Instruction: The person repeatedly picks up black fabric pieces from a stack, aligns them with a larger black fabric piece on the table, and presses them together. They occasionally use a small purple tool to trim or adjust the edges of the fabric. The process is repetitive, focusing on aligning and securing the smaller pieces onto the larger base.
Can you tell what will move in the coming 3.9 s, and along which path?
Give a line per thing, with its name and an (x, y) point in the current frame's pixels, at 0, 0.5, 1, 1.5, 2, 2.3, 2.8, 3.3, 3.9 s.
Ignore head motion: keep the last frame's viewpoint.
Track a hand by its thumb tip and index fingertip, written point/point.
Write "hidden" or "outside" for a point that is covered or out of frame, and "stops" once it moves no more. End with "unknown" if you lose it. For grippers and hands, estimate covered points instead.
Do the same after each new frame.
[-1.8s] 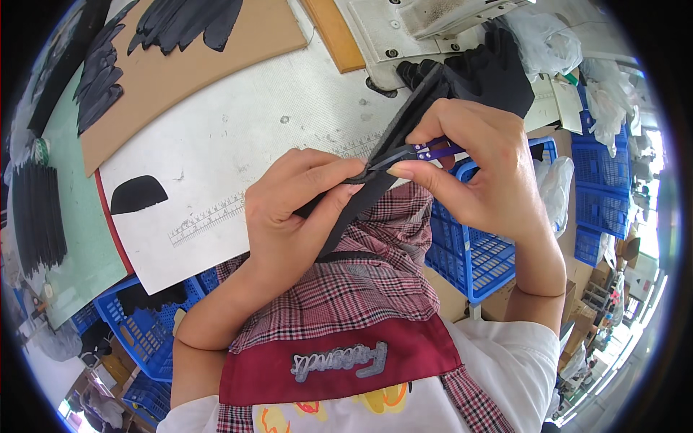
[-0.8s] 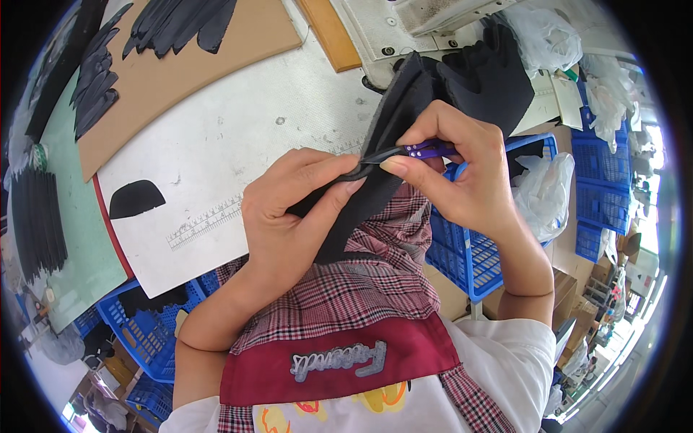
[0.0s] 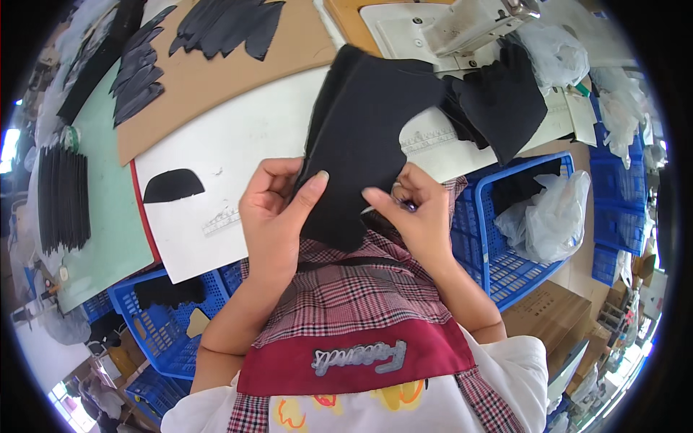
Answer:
purple thread snips: (403, 202) (361, 124) (561, 108) (566, 110) hidden hidden hidden hidden hidden
large black fabric panel: (330, 141) (252, 161) (315, 166) (270, 149) (299, 139) stops
large black fabric panel: (360, 141) (312, 146) (522, 126) (507, 102) stops
small rounded black fabric piece: (173, 185) (173, 185) (173, 185) (173, 185) (173, 185) (180, 186) (165, 194) (234, 145) (315, 154)
left hand: (320, 177)/(302, 166) (308, 180)/(300, 178) (299, 180)/(302, 179) (250, 180)/(272, 170) (168, 195)/(160, 183) (160, 203)/(148, 187) (140, 210)/(137, 202) (183, 186)/(179, 165) (264, 192)/(257, 190)
right hand: (378, 198)/(379, 172) (353, 120)/(348, 103) (554, 106)/(544, 81) (553, 104)/(564, 102) (550, 110)/(547, 96) (557, 124)/(553, 103) (619, 142)/(619, 127) (299, 138)/(290, 123) (375, 133)/(382, 132)

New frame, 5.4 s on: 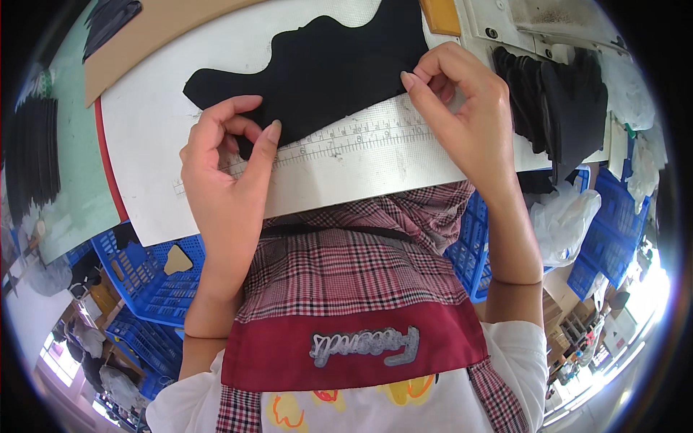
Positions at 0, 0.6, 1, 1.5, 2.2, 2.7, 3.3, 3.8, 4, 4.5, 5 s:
large black fabric panel: (319, 74) (319, 74) (319, 74) (319, 74) (319, 74) (319, 74) (364, 57) hidden hidden hidden hidden
large black fabric panel: (574, 108) (574, 108) (574, 108) (574, 108) (574, 108) (574, 108) (574, 108) (574, 108) (573, 114) (299, 124) (292, 116)
small rounded black fabric piece: (338, 100) (339, 101) (338, 101) (337, 103) (335, 105) (340, 103) (373, 85) hidden hidden hidden hidden
left hand: (268, 131)/(253, 104) (274, 132)/(258, 107) (275, 132)/(259, 107) (271, 131)/(257, 104) (274, 137)/(255, 104) (333, 207)/(301, 117) (368, 188)/(326, 85) (90, 152)/(90, 105) unknown
right hand: (411, 82)/(427, 83) (409, 86)/(428, 86) (411, 87)/(428, 87) (411, 86)/(428, 88) (407, 87)/(429, 86) (398, 115)/(407, 72) (359, 174)/(377, 102) (552, 146)/(560, 119) (580, 159)/(593, 124) (309, 64)/(315, 18) outside

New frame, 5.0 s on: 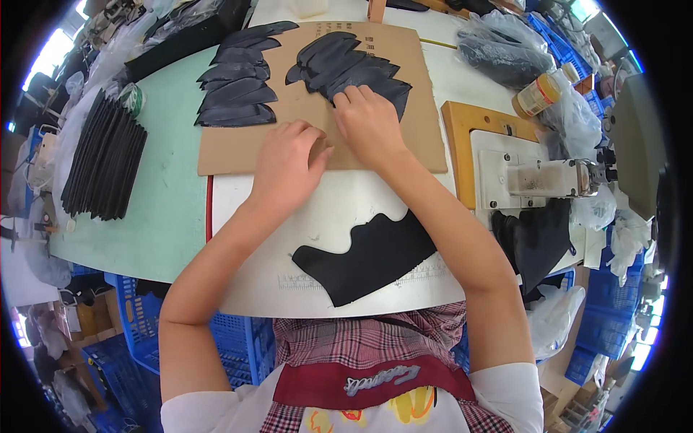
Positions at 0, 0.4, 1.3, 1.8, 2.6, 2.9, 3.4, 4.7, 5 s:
small rounded black fabric piece: hidden hidden (359, 96) (362, 96) (474, 31) (486, 35) (459, 197) (392, 245) (390, 269)
left hand: (324, 152)/(318, 139) (320, 142)/(320, 130) (336, 119)/(333, 92) (336, 120)/(333, 92) (339, 129)/(337, 105) (332, 123)/(334, 99) (341, 116)/(334, 107) (349, 255)/(344, 254) (338, 280)/(335, 268)
right hand: (343, 115)/(345, 104) (351, 105)/(354, 101) (351, 96)/(361, 97) (354, 87)/(361, 90) (493, 28)/(489, 29) (484, 34)/(488, 38) (461, 200)/(467, 173) (437, 237)/(438, 227) (440, 260)/(443, 250)

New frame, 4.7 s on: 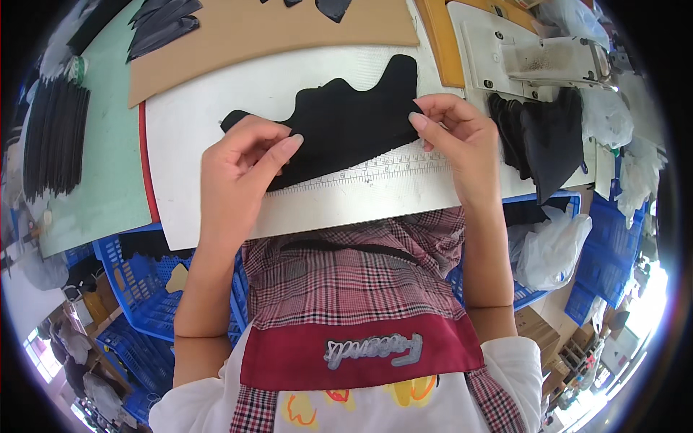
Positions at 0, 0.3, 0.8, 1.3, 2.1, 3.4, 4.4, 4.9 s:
large black fabric panel: (336, 117) (336, 117) (336, 117) (336, 117) (336, 117) (374, 206) hidden hidden
large black fabric panel: (554, 139) (554, 139) (554, 139) (554, 139) (554, 139) (554, 139) (319, 140) (310, 121)
small rounded black fabric piece: (352, 132) (349, 160) (343, 148) (341, 144) (343, 143) (370, 223) hidden hidden
left hand: (295, 149)/(289, 150) (282, 183)/(274, 167) (289, 174)/(278, 146) unknown
right hand: (414, 121)/(415, 110) (420, 146)/(424, 134) (398, 133)/(401, 119) (397, 135)/(401, 122) (398, 138)/(404, 125) (533, 186)/(547, 159) (314, 38)/(321, 14) (302, 2)/outside

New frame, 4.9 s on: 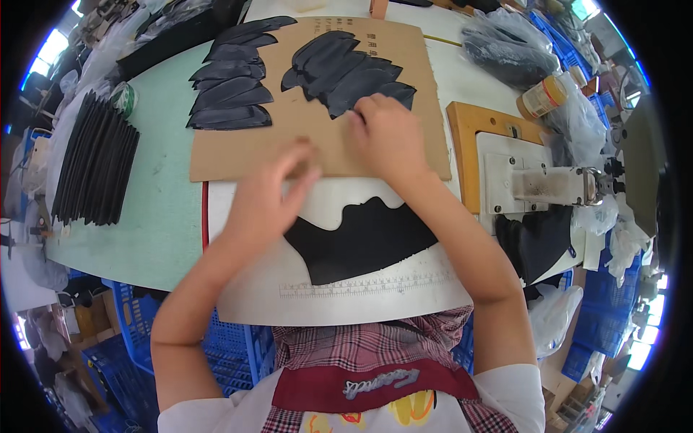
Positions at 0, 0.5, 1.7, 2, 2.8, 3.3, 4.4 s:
small rounded black fabric piece: hidden hidden hidden (333, 60) (333, 53) (334, 49) (414, 241)
left hand: (311, 176)/(311, 148) (294, 73)/(288, 69) (319, 126)/(310, 97) (319, 127)/(313, 97) (321, 129)/(311, 97) (321, 128)/(310, 97) (369, 260)/(368, 252)
right hand: (359, 118)/(363, 114) (327, 85)/(328, 83) (319, 85)/(321, 83) (350, 34)/(351, 33) (325, 85)/(325, 85) (343, 36)/(347, 33) (474, 229)/(473, 218)

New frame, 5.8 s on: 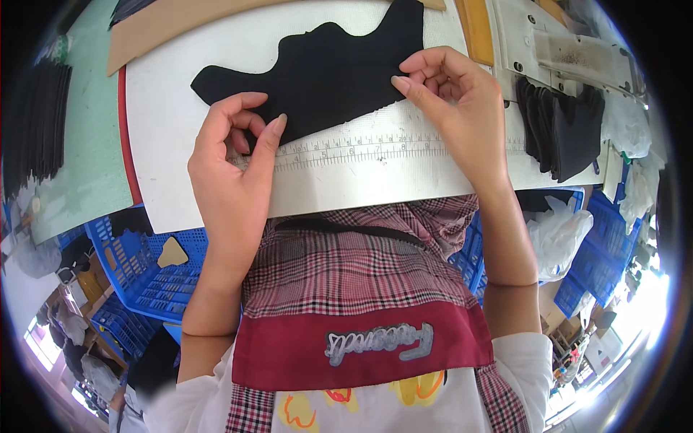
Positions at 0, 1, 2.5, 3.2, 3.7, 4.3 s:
large black fabric panel: (323, 76) (323, 76) (334, 168) hidden hidden hidden
large black fabric panel: (576, 132) (576, 132) (576, 132) (353, 104) (335, 114) (335, 114)
small rounded black fabric piece: (338, 100) (338, 101) (343, 187) hidden hidden hidden
left hand: (279, 124)/(263, 104) (279, 123)/(262, 102) (347, 207)/(359, 162) unknown
right hand: (400, 84)/(405, 70) (400, 85)/(406, 74) (557, 160)/(566, 142) (306, 197)/(308, 134) outside outside

